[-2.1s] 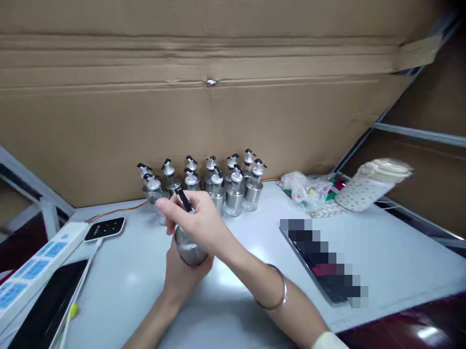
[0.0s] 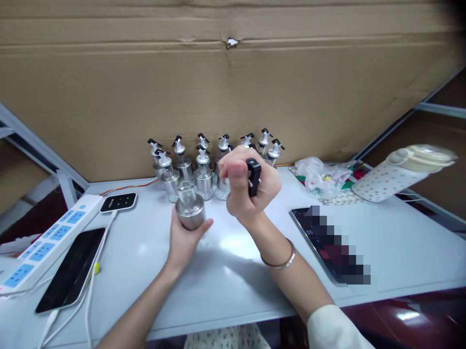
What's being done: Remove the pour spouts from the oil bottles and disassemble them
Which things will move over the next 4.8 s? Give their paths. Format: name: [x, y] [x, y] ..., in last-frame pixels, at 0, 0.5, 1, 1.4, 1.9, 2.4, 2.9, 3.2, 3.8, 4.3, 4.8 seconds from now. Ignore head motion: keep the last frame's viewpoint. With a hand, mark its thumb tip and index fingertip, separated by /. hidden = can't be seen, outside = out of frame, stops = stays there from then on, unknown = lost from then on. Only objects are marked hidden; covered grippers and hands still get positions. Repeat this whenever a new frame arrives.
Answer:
glass oil bottle with steel sleeve: [190, 207] [150, 192] [146, 188] [151, 183] stops
silver pour spout: [252, 181] [265, 181] [271, 178] [265, 173] [240, 177] [177, 204] [199, 226] [204, 232] [202, 229] [208, 231] [208, 225]
black spout lever: [254, 174] [268, 174] [274, 171] [268, 167] [242, 172] [177, 199] [202, 217] [211, 210] [226, 200] [223, 208] hidden
left hand: [210, 219]/[190, 207] [166, 199]/[143, 196] [159, 202]/[135, 191] [161, 205]/[157, 190] [173, 205]/[163, 186] [194, 214]/[174, 196] [209, 232]/[203, 237] [211, 238]/[205, 243] [212, 228]/[202, 236] [214, 232]/[205, 239] [203, 229]/[210, 222]
right hand: [235, 164]/[224, 181] [251, 162]/[231, 179] [254, 159]/[237, 176] [246, 157]/[234, 175] [220, 159]/[217, 177] [172, 199]/[174, 197] [204, 225]/[208, 219] [202, 225]/[206, 223] [234, 198]/[234, 202] [230, 207]/[225, 211] [221, 211]/[219, 215]

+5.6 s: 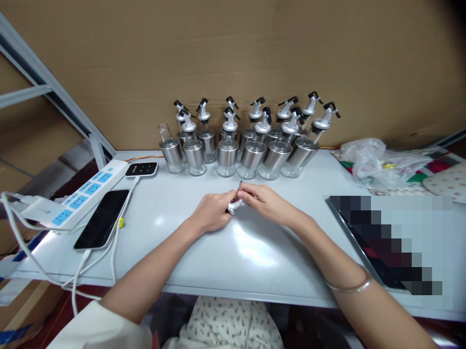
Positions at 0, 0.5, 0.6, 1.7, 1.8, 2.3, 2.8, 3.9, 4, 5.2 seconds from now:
silver pour spout: [234, 205] [232, 207] [228, 203] [224, 197] [224, 195] [226, 197] [233, 193] [226, 186] [225, 186] [222, 189]
round black rubber stopper: hidden hidden hidden hidden hidden hidden [242, 193] [235, 189] [235, 189] [230, 191]
tiny black spout cap: [239, 197] [251, 197] [251, 197] [249, 199] hidden hidden hidden hidden hidden hidden
left hand: [224, 210]/[233, 207] [224, 208]/[229, 210] [223, 204]/[228, 206] [240, 199]/[234, 200] [239, 198]/[236, 190] [242, 207]/[224, 166] [240, 199]/[230, 196] [224, 173]/[206, 194] [224, 173]/[206, 192] [223, 178]/[208, 198]
right hand: [238, 193]/[241, 203] [245, 190]/[259, 203] [247, 191]/[254, 199] [250, 194]/[243, 198] [243, 196]/[238, 199] [233, 194]/[237, 209] [239, 181]/[243, 198] [233, 192]/[233, 196] [233, 194]/[232, 195] [242, 192]/[235, 193]

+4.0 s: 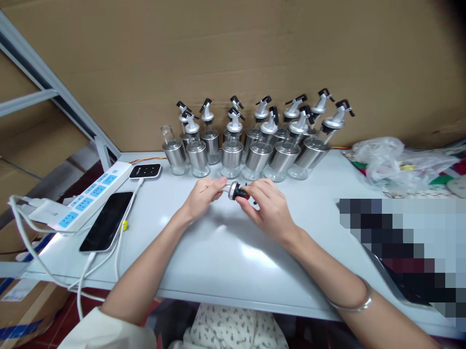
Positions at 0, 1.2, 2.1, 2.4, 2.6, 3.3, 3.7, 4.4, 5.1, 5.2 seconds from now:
silver pour spout: [230, 190] [228, 192] [233, 187] [231, 187] [231, 187] [229, 187] [229, 187] [226, 187] [218, 181] [220, 184]
round black rubber stopper: [240, 193] [234, 194] [241, 188] [238, 189] [238, 190] [236, 189] [236, 190] [234, 191] [233, 196] [228, 206]
left hand: [229, 176]/[209, 196] [228, 181]/[212, 201] [222, 183]/[220, 194] [221, 181]/[216, 196] [220, 180]/[215, 195] [218, 180]/[215, 194] [217, 180]/[214, 194] [216, 179]/[212, 195] [209, 175]/[209, 184] [211, 177]/[212, 185]
right hand: [238, 198]/[237, 198] [247, 196]/[240, 197] [242, 194]/[243, 188] [242, 195]/[241, 189] [243, 195]/[241, 189] [245, 193]/[239, 189] [247, 191]/[238, 189] [247, 191]/[239, 191] [242, 200]/[235, 192] [237, 207]/[229, 201]

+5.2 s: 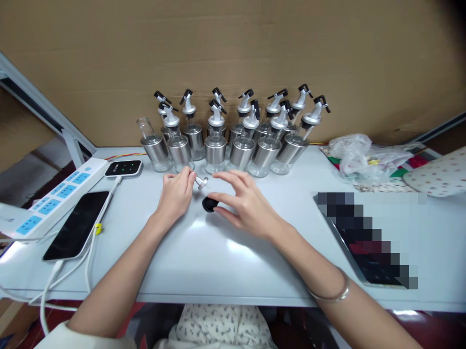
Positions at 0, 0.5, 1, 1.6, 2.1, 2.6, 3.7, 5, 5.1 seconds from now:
glass oil bottle with steel sleeve: [178, 149] [178, 149] [178, 149] [178, 149] [178, 149] [185, 154] [176, 168] [187, 180] [187, 180]
silver pour spout: [170, 118] [170, 118] [170, 118] [170, 118] [170, 118] [178, 123] [153, 119] [243, 187] [243, 187]
black spout lever: [165, 106] [165, 106] [165, 106] [165, 106] [165, 106] [175, 111] [140, 98] [254, 189] [252, 191]
round black rubber stopper: [210, 204] [206, 224] stops
left hand: [193, 174]/[194, 182] [195, 178]/[198, 181] [198, 183]/[198, 182] [200, 184]/[198, 182] [190, 170]/[173, 160] [191, 171]/[170, 154] [203, 180]/[195, 171] [181, 177]/[196, 162] [180, 176]/[195, 163]
right hand: [218, 205]/[210, 198] [215, 224]/[205, 222] [215, 220]/[207, 216] [215, 217]/[208, 212] [216, 211]/[209, 206] [225, 203]/[216, 202] [224, 206]/[202, 194] [228, 183]/[241, 196] [227, 186]/[238, 196]

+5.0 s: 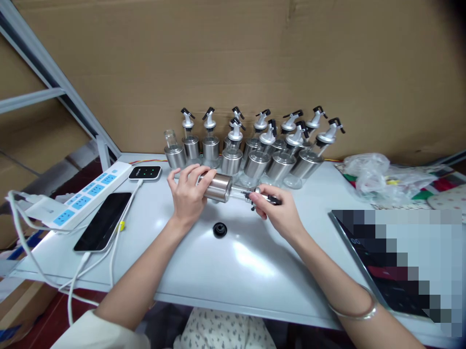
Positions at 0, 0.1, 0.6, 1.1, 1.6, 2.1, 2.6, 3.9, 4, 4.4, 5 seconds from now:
glass oil bottle with steel sleeve: [175, 155] [175, 155] [175, 155] [175, 155] [175, 155] [175, 155] [176, 156] [189, 160] stops
glass oil bottle with steel sleeve: [216, 187] [216, 187] [209, 184] [207, 179] [192, 165] [195, 164] [210, 162] stops
silver pour spout: [262, 198] [262, 198] [254, 195] [270, 187] [283, 180] [274, 182] [269, 184] [243, 198] [240, 202] [239, 208] [238, 204]
black spout lever: [274, 200] [272, 201] [263, 204] hidden hidden hidden hidden [253, 203] [251, 207] [251, 210] [251, 203]
left hand: [200, 184]/[216, 172] [199, 183]/[215, 172] [196, 182]/[208, 168] [204, 187]/[206, 169] [201, 178]/[185, 166] [199, 183]/[186, 166] [182, 176]/[167, 161] [246, 211]/[240, 196] [246, 210]/[236, 203] [243, 209]/[228, 215] [240, 202]/[231, 213]
right hand: [248, 192]/[258, 206] [246, 195]/[255, 205] [242, 200]/[243, 187] [257, 190]/[266, 178] [267, 186]/[281, 168] [261, 188]/[271, 171] [257, 190]/[267, 173] [240, 207]/[237, 189] [238, 210]/[233, 193] [237, 210]/[251, 209] [238, 209]/[248, 205]

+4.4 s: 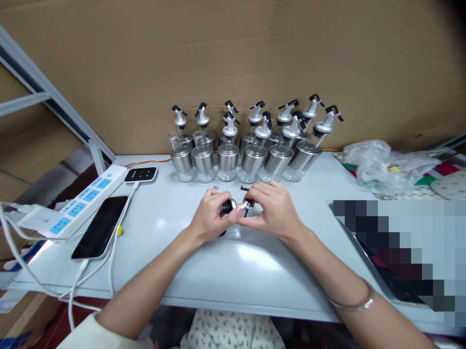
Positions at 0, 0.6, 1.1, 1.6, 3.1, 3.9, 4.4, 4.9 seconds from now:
silver pour spout: [235, 207] [234, 203] [234, 205] [239, 207] [227, 196] [228, 196] [227, 196] [232, 197]
black spout lever: [248, 207] [247, 201] [246, 197] [259, 197] [247, 193] stops
left hand: [241, 207]/[226, 213] [236, 200]/[229, 212] [247, 219]/[232, 211] [247, 216]/[237, 211] [234, 201]/[226, 196] [235, 202]/[227, 197] [234, 201]/[227, 196] [237, 205]/[228, 196]
right hand: [235, 208]/[248, 206] [234, 207]/[246, 202] [237, 204]/[248, 198] [266, 187]/[264, 205] [257, 195]/[254, 198] [260, 193]/[247, 184] [256, 195]/[244, 198] [252, 196]/[244, 195]

